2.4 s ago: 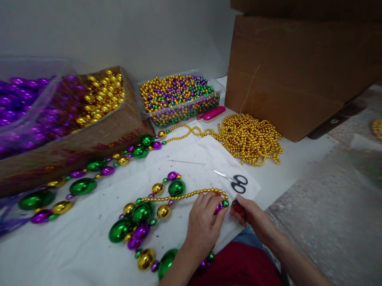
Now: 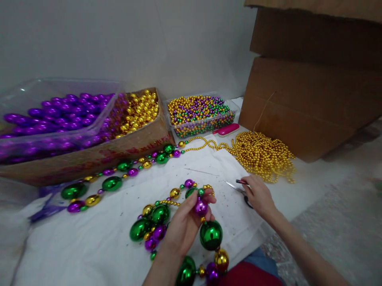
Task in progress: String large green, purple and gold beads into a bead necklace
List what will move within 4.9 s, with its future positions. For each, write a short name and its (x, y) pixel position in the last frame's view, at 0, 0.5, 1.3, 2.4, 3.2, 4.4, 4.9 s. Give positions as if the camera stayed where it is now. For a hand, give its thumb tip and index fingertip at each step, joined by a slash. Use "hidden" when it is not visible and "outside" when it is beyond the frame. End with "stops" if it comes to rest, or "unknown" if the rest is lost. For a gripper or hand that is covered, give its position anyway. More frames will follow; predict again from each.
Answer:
large green, purple and gold bead necklace: (170, 222) (161, 253) outside hidden hidden hidden outside
left hand: (198, 194)/(210, 191) (153, 190)/(176, 200) (116, 221)/(132, 234) unknown

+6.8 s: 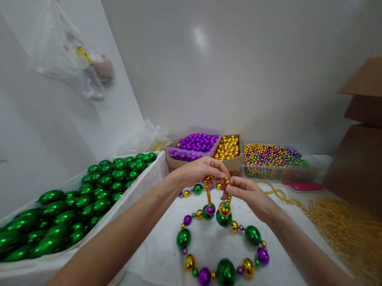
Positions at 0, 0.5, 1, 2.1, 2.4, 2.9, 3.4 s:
large green, purple and gold bead necklace: (222, 230) (223, 245) (222, 242) (211, 224) (212, 222) (215, 229) (228, 247)
left hand: (226, 177)/(229, 179) (229, 204)/(231, 201) (209, 194)/(210, 203) (177, 161)/(178, 161) (165, 162)/(166, 164) (185, 189)/(188, 191) (223, 235)/(221, 237)
right hand: (228, 188)/(224, 189) (238, 199)/(235, 205) (244, 188)/(241, 196) outside/(258, 279) outside outside/(309, 269) (259, 257)/(263, 255)

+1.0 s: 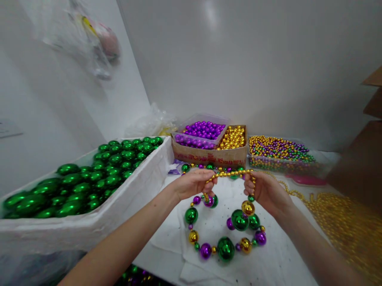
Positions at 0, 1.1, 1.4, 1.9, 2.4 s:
large green, purple and gold bead necklace: (226, 218) (214, 205) (214, 203) (216, 210) (228, 225)
left hand: (215, 176)/(216, 184) (183, 145)/(184, 145) (171, 145)/(172, 147) (190, 173)/(192, 174) (225, 214)/(222, 216)
right hand: (249, 174)/(246, 181) (265, 267)/(253, 254) (286, 270)/(270, 262) (310, 265)/(301, 250) (255, 236)/(260, 235)

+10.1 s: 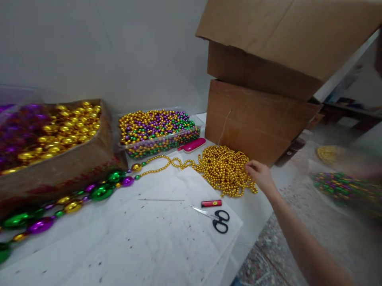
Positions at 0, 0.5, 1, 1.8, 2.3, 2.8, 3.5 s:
long strand of small gold beads: (229, 170) (228, 170) (241, 214) (207, 248) (184, 271) outside outside
right hand: (246, 167)/(245, 169) (252, 195)/(254, 197) outside (227, 208)/(218, 209) (216, 207)/(215, 211) unknown

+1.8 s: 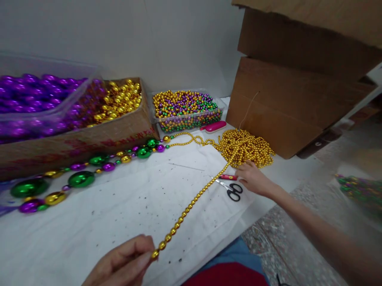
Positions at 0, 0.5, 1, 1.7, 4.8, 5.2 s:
long strand of small gold beads: (222, 199) (202, 210) (197, 261) (182, 242) (217, 235) (204, 224)
right hand: (241, 178)/(233, 177) (232, 172)/(230, 176) unknown

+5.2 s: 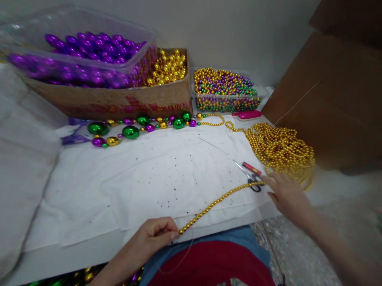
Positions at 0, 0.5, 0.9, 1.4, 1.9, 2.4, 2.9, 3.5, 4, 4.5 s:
long strand of small gold beads: (224, 197) (209, 248) (224, 233) (220, 224) (220, 222) (221, 222) (220, 231) (216, 225) (222, 222) (232, 187)
left hand: (183, 231)/(176, 242) (130, 264)/(122, 282) (163, 248)/(160, 256) (166, 238)/(160, 249) (169, 234)/(160, 246) (170, 233)/(161, 246) (160, 245)/(160, 252) (168, 235)/(161, 248) (170, 234)/(161, 248) (158, 200)/(165, 199)
right hand: (270, 191)/(259, 178) (249, 236)/(243, 235) unknown

